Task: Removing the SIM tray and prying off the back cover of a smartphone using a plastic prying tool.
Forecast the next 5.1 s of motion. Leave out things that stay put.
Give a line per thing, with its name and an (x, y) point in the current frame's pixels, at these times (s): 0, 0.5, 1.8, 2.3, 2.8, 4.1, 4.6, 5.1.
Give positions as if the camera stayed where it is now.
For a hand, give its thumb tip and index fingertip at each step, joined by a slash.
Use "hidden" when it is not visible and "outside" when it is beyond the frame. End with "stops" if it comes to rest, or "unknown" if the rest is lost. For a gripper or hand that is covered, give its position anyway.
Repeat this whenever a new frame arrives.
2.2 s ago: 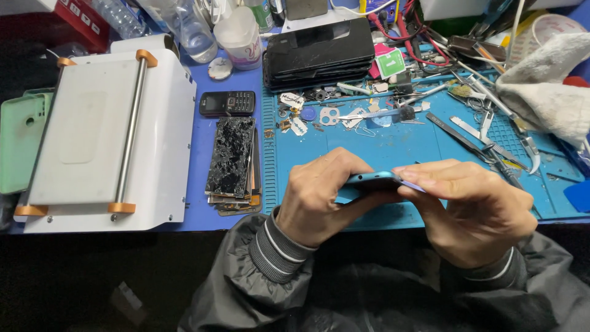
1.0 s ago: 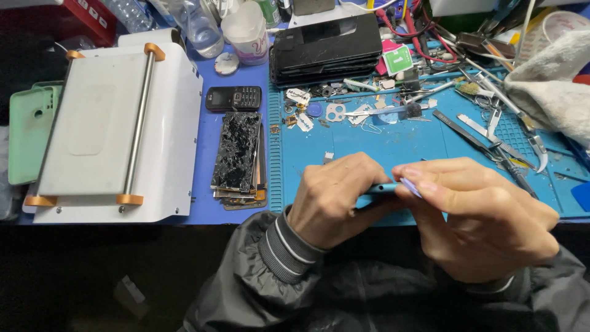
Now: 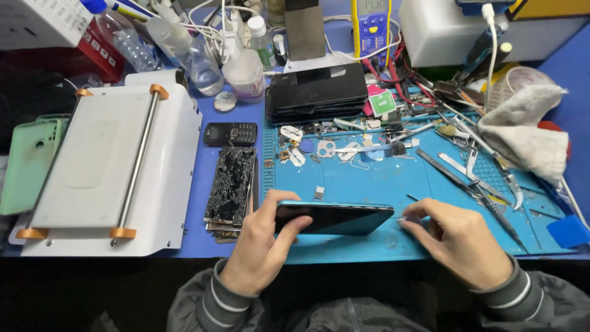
blue smartphone with dark screen: (334, 218) (337, 233) (332, 217) stops
white charging cable: hidden hidden outside outside outside hidden (247, 8) (268, 11)
left hand: (306, 223)/(299, 203) (316, 238)/(296, 200) outside outside outside outside outside outside
right hand: (407, 230)/(407, 218) (412, 231)/(411, 220) outside outside outside outside outside outside

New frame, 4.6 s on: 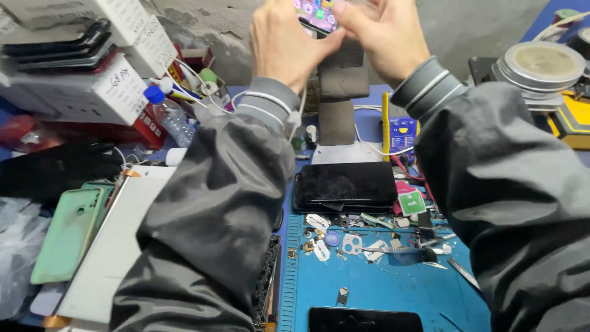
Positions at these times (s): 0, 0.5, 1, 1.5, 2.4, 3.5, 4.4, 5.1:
green-edged smartphone with lit screen: (319, 13) (318, 6) (325, 3) (333, 33) (334, 30) (335, 29) (344, 30) (338, 31)
white charging cable: (301, 113) (318, 112) (330, 115) (336, 114) (339, 122) (341, 121) stops
left hand: (340, 31)/(304, 15) (344, 39)/outside (338, 50)/outside (342, 42)/(318, 25) (346, 57)/(314, 7) (348, 49)/(317, 18) (355, 54)/(326, 13) (358, 48)/(318, 25)
right hand: (339, 12)/outside (338, 5)/outside (350, 23)/outside (362, 13)/(352, 16) (356, 12)/(349, 16) (358, 17)/(350, 15) (367, 4)/(359, 11) (354, 33)/(347, 13)

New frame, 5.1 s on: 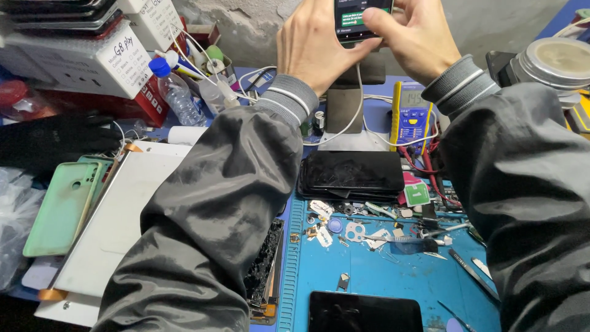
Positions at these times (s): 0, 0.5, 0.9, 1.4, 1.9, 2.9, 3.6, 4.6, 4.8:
left hand: (375, 37)/(336, 9) (374, 35)/(336, 15) (377, 37)/(340, 15) (373, 39)/(335, 19) (372, 37)/(335, 23) (378, 38)/(340, 17) (375, 38)/(337, 24) (366, 42)/(341, 20) (379, 37)/(337, 26)
right hand: (373, 21)/outside (400, 8)/(385, 9) (388, 6)/(378, 4) (373, 21)/(368, 3) (380, 20)/(372, 9) (368, 10)/outside (373, 20)/(375, 11) (356, 18)/(359, 10) (377, 18)/(374, 5)

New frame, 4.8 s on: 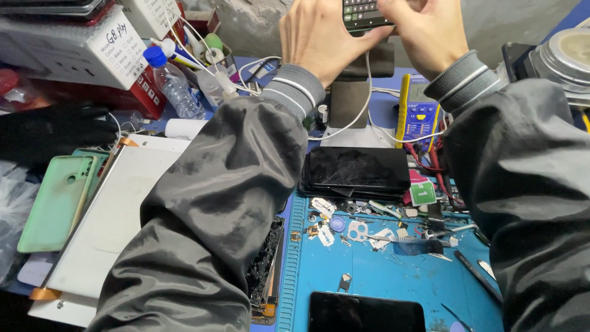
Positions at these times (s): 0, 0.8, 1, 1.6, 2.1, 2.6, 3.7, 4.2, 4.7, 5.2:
right hand: (386, 6)/outside (369, 6)/outside outside outside (389, 3)/outside (385, 10)/outside (395, 0)/outside (377, 6)/outside (376, 6)/outside (371, 5)/(374, 2)

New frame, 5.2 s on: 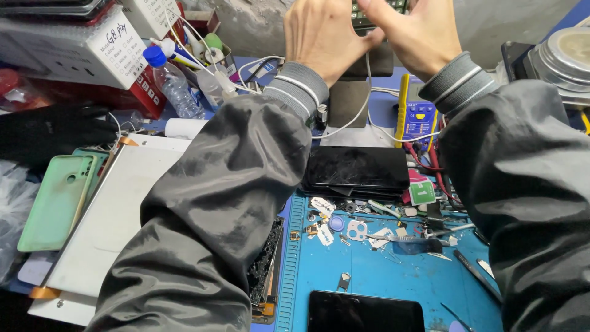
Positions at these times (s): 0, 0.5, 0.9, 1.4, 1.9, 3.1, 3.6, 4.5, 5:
right hand: (372, 2)/(376, 0) (370, 1)/outside (378, 9)/(377, 4) outside outside (379, 2)/outside (380, 11)/(381, 1) (403, 10)/(394, 10) outside

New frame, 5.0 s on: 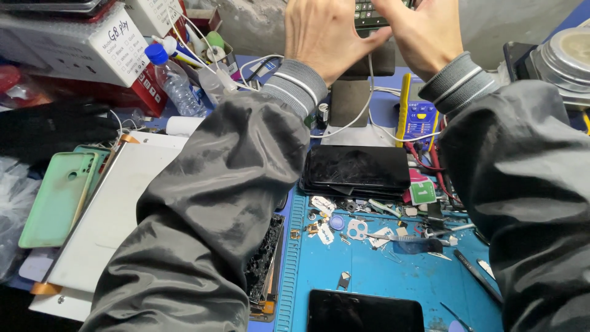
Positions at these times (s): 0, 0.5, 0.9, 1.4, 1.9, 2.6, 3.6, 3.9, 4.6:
right hand: outside outside (384, 11)/(381, 2) outside/(401, 19) (393, 7)/(390, 3) (376, 0)/outside outside/(402, 17) outside/(392, 7) (385, 6)/outside

